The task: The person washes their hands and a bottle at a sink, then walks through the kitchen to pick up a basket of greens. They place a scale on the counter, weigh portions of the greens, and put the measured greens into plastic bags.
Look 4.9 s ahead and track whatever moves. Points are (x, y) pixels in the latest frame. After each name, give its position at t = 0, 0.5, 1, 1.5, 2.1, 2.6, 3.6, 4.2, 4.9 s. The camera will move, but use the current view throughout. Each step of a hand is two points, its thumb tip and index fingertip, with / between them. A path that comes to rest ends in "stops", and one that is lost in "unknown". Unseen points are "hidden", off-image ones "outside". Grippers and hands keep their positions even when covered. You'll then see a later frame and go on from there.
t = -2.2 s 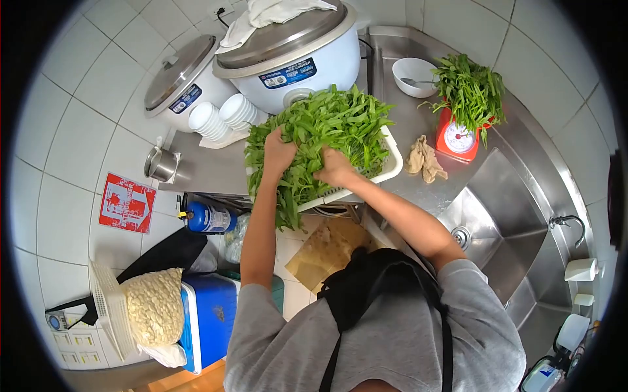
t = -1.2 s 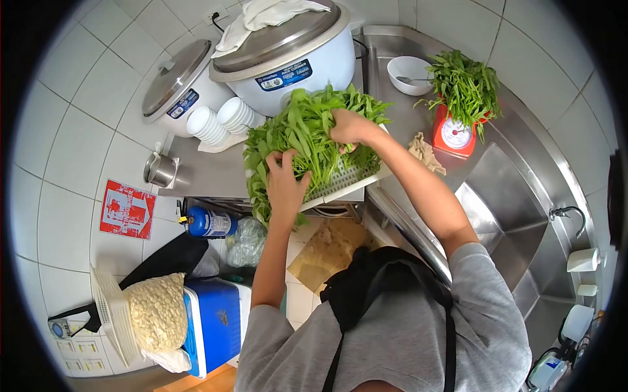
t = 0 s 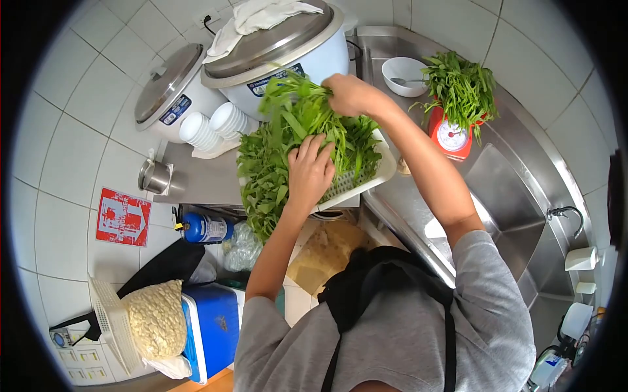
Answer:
handful of leafy greens: (306, 102) (329, 117) (334, 51) (475, 34) (469, 72) hidden hidden hidden hidden
left hand: (327, 160)/(330, 141) (350, 169)/(354, 151) (352, 176)/(352, 159) (357, 171)/(355, 155) (376, 175)/(380, 155) (370, 176)/(372, 155) (508, 299)/(502, 298) outside outside
right hand: (336, 101)/(328, 92) (354, 130)/(352, 120) (385, 46)/(373, 32) (494, 48)/(497, 45) (465, 93)/(483, 87) (494, 92)/(500, 90) (494, 353)/(482, 363) outside unknown

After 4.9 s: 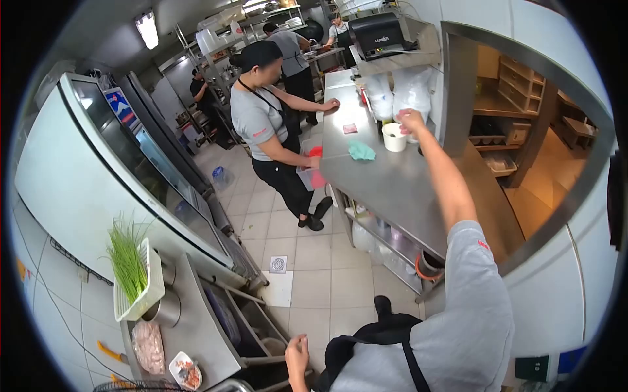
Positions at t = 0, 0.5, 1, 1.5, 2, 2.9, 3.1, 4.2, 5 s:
clear plastic bag: hidden hidden (413, 103) (519, 390) hidden hidden hidden hidden hidden
left hand: (305, 338)/(304, 336) (311, 263)/(310, 263) (371, 168)/(366, 147) (486, 363)/(495, 358) unknown
right hand: (395, 115)/(397, 111) (409, 66)/(409, 67) (438, 134)/(435, 124) outside/(528, 389) unknown

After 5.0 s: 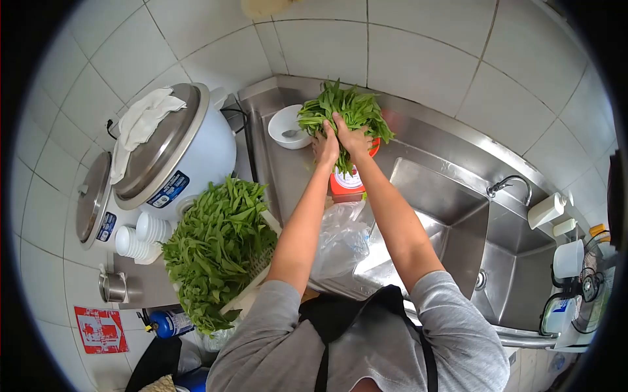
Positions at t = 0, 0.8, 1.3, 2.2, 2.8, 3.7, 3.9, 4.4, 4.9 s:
large bunch of leafy greens: (343, 114) (377, 129) (396, 148) (330, 242) (335, 241) (340, 225) (339, 222) (328, 217) (344, 219)
clear plastic bag: (341, 240) (341, 240) (341, 243) (337, 222) (332, 220) (331, 221) (331, 217) (325, 213) (328, 212)
left hand: (326, 118)/(314, 126) (357, 148)/(356, 133) (332, 256)/(335, 243) (322, 247)/(319, 234) (318, 257)/(330, 235) (346, 232)/(344, 231) (345, 255)/(340, 252) (346, 238)/(351, 230) (321, 204)/(319, 200)
right hand: (335, 112)/(372, 127) (367, 152)/(364, 147) (408, 164)/(396, 164) (356, 257)/(340, 235) (346, 246)/(338, 230) (328, 239)/(327, 227) (323, 229)/(320, 217) (317, 227)/(311, 216) (332, 215)/(328, 201)

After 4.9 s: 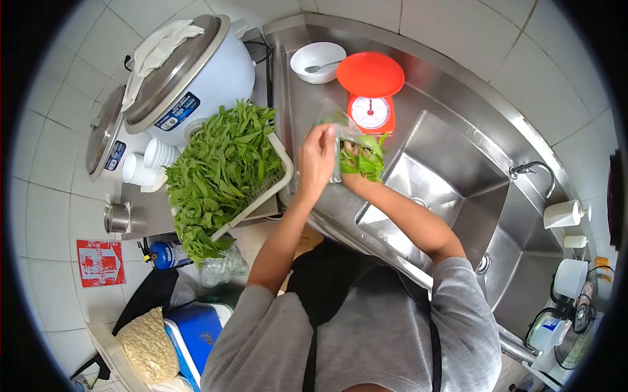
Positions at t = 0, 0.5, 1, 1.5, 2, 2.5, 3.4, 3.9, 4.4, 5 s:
large bunch of leafy greens: (355, 157) (356, 166) (362, 171) (368, 174) (362, 175) (385, 184) (168, 215) (155, 217) stops
clear plastic bag: (338, 143) (346, 158) (349, 163) (354, 166) (353, 168) (373, 166) (156, 200) (156, 211) stops
left hand: (331, 131)/(329, 128) (338, 116)/(337, 117) (341, 121)/(339, 121) (352, 129)/(350, 128) (346, 134)/(350, 132) (340, 128)/(349, 126) (71, 282)/(67, 271) (112, 225)/(112, 220) unknown
right hand: (343, 148)/(341, 133) (360, 182)/(351, 167) (402, 156)/(404, 150) (400, 161)/(402, 158) (359, 164)/(360, 159) (379, 178)/(372, 154) (54, 240)/(57, 231) (107, 190)/(107, 188) unknown

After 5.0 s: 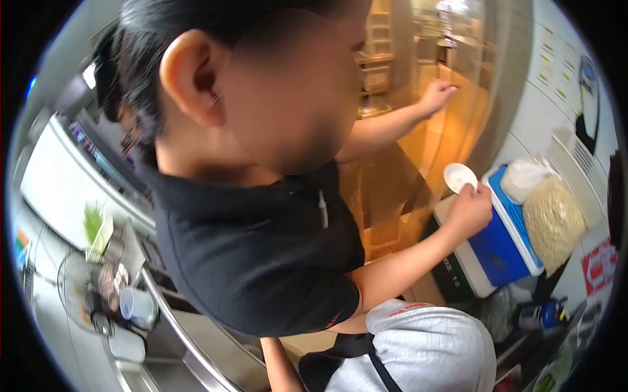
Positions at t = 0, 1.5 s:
left hand: (317, 276)/(315, 261) (205, 230)/(210, 229)
right hand: (457, 186)/(466, 183) (295, 274)/(302, 272)

